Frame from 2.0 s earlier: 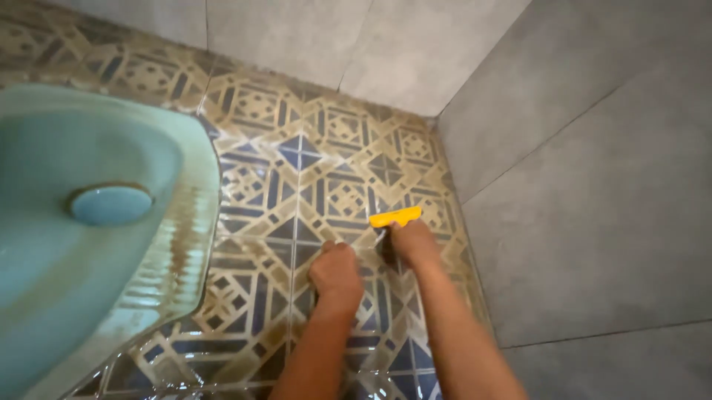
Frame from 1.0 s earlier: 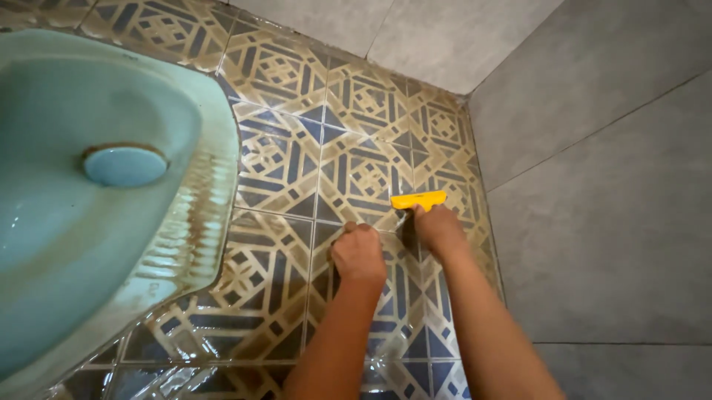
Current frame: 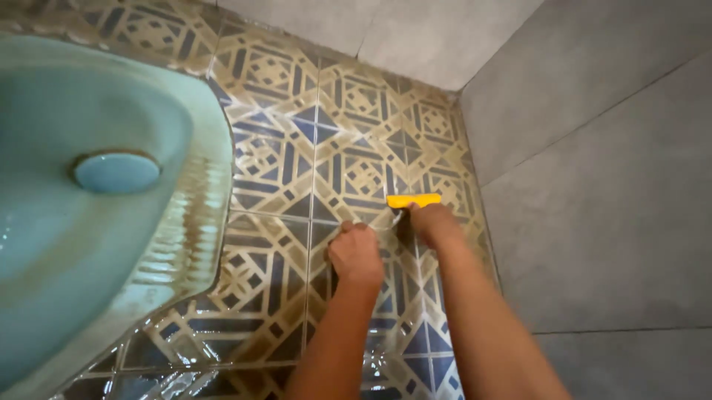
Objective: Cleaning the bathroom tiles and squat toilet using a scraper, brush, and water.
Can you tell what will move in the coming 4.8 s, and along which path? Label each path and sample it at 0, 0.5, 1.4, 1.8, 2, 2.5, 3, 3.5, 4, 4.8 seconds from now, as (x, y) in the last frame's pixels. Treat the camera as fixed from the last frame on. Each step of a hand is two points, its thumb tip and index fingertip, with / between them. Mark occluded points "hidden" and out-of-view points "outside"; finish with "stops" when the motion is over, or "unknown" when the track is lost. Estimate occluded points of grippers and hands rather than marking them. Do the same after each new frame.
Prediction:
left hand: (359, 241)/(359, 238) (361, 242)/(358, 236) (361, 237)/(360, 234) (365, 240)/(362, 235) (361, 237)/(360, 234) (363, 243)/(362, 241) (369, 254)/(359, 236) (364, 249)/(358, 236) (365, 246)/(361, 236) (360, 250)/(355, 238)
right hand: (410, 201)/(423, 216) (413, 201)/(424, 217) (413, 201)/(426, 217) (414, 203)/(429, 212) (412, 202)/(426, 213) (413, 206)/(427, 220) (422, 194)/(439, 208) (420, 191)/(436, 204) (422, 195)/(439, 210) (429, 224)/(429, 232)

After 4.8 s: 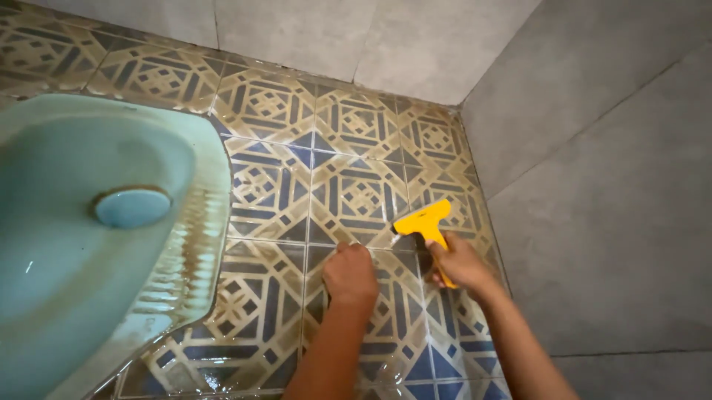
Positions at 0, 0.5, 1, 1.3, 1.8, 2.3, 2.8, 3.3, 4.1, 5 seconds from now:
yellow scraper: (425, 223) (437, 242) (429, 243) (440, 248) (425, 241) (430, 240) (409, 240) (428, 240) (419, 238) (402, 260)
white scrub brush: hidden hidden hidden hidden (363, 271) (383, 291) (381, 299) (378, 287) (363, 264) (347, 261)
left hand: (361, 271)/(355, 259) (358, 271)/(353, 257) (354, 272)/(352, 257) (361, 276)/(355, 255) (374, 280)/(362, 263) (397, 302)/(384, 281) (397, 305)/(384, 282) (393, 296)/(381, 275) (375, 262)/(362, 245) (353, 262)/(341, 238)
right hand: (429, 241)/(431, 249) (443, 258)/(443, 268) (437, 257)/(451, 261) (442, 259)/(454, 266) (432, 259)/(446, 265) (437, 257)/(456, 258) (426, 256)/(445, 261) (437, 257)/(457, 260) (434, 252)/(451, 252) (415, 273)/(436, 276)

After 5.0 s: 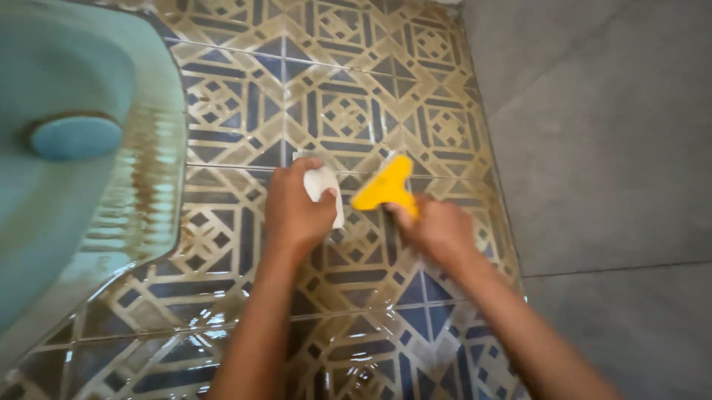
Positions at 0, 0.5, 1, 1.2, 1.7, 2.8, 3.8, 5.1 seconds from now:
yellow scraper: (387, 187) (398, 183) (420, 167) (393, 162) (382, 181) (369, 175) (374, 235) (415, 133)
white scrub brush: (323, 189) (325, 187) (329, 189) (326, 192) (329, 206) (320, 202) (314, 196) (358, 206)
left hand: (330, 189)/(315, 162) (337, 196)/(324, 165) (334, 197)/(322, 166) (332, 197)/(319, 167) (341, 212)/(333, 181) (332, 209)/(320, 177) (330, 206)/(319, 171) (366, 231)/(359, 198)
right hand: (401, 201)/(424, 204) (399, 201)/(424, 203) (409, 182)/(434, 188) (403, 182)/(428, 186) (397, 201)/(424, 201) (385, 196)/(414, 194) (389, 256)/(413, 241) (417, 148)/(434, 152)

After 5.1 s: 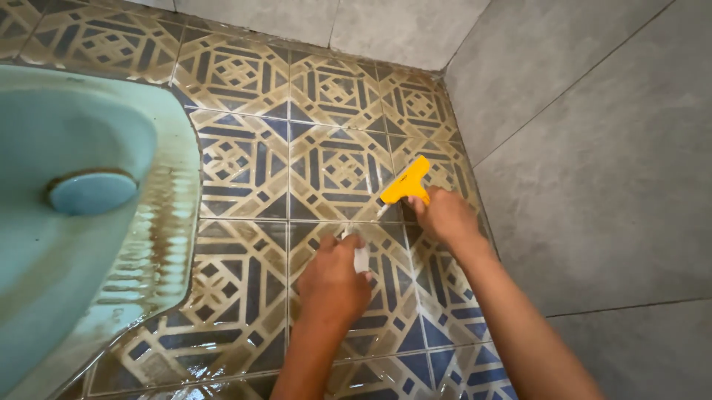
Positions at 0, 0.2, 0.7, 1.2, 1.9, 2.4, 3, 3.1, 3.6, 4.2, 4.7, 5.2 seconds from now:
yellow scraper: (408, 183) (411, 183) (412, 181) (406, 188) (413, 179) (406, 190) (380, 168) (394, 164) (393, 164) (388, 170) stops
white scrub brush: (358, 254) (360, 255) (357, 251) (351, 252) (354, 249) (355, 253) (351, 247) (345, 247) (343, 247) (335, 253) (342, 257) (346, 261)
left hand: (367, 278)/(360, 246) (366, 279)/(360, 248) (367, 274)/(361, 241) (365, 271)/(359, 241) (361, 270)/(355, 239) (366, 274)/(358, 242) (358, 267)/(349, 233) (355, 264)/(346, 232) (350, 265)/(339, 233) (349, 272)/(339, 240) (356, 275)/(348, 241) (360, 279)/(353, 248)
right hand: (411, 197)/(427, 200) (412, 197)/(429, 199) (416, 196)/(433, 198) (413, 198)/(430, 204) (415, 195)/(435, 196) (411, 204)/(430, 207) (386, 181)/(405, 185) stops

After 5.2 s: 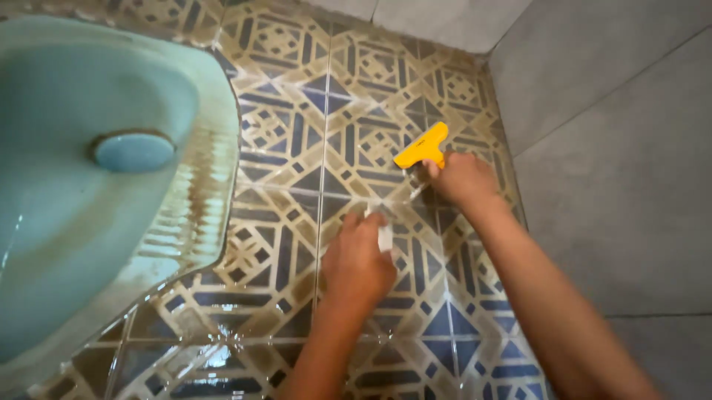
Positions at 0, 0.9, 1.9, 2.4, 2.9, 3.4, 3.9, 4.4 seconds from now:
yellow scraper: (425, 149) (447, 145) hidden hidden hidden hidden hidden (333, 365)
white scrub brush: (383, 236) (384, 200) hidden hidden hidden hidden hidden outside
left hand: (396, 255)/(390, 223) (389, 206)/(372, 176) unknown
right hand: (428, 165)/(448, 167) (436, 174)/(430, 178) unknown

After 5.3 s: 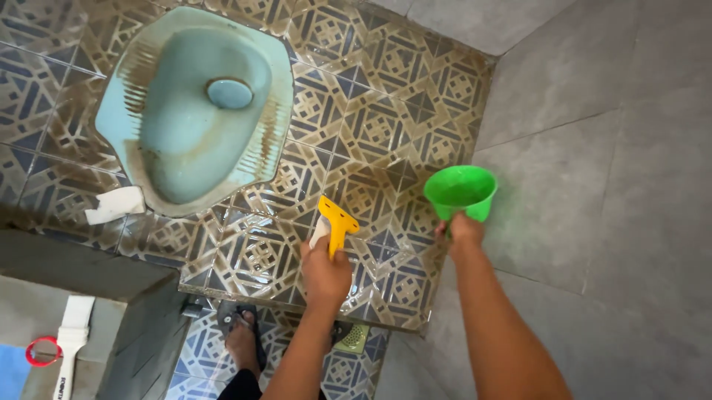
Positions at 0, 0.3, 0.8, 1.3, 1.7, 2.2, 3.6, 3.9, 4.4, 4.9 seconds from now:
yellow scraper: (338, 221) (329, 221) (310, 217) (311, 220) (307, 216) (275, 220) hidden (295, 183) (332, 206) (216, 180)
white scrub brush: (320, 232) (313, 232) (295, 231) (296, 236) (290, 233) (263, 240) hidden (282, 203) (320, 221) (211, 203)
green water dipper: (461, 193) (469, 149) (469, 120) (431, 148) (495, 73) outside outside (351, 54) (461, 118) (403, 81)
left hand: (338, 252)/(333, 237) (330, 252)/(326, 237) (314, 248)/(310, 233) (316, 252)/(310, 237) (314, 248)/(305, 234) (287, 253)/(278, 240) (231, 257)/(218, 248) (304, 209)/(298, 202) (344, 227)/(344, 222) (235, 194)/(223, 209)
right hand: (456, 213)/(449, 215) (461, 175)/(459, 176) (483, 147)/(476, 152) (454, 167)/(452, 178) (481, 112)/(488, 106) (373, 52)/(379, 30) (61, 249)/(72, 259) (411, 146)/(407, 158) (478, 145)/(483, 152) (429, 121)/(427, 127)

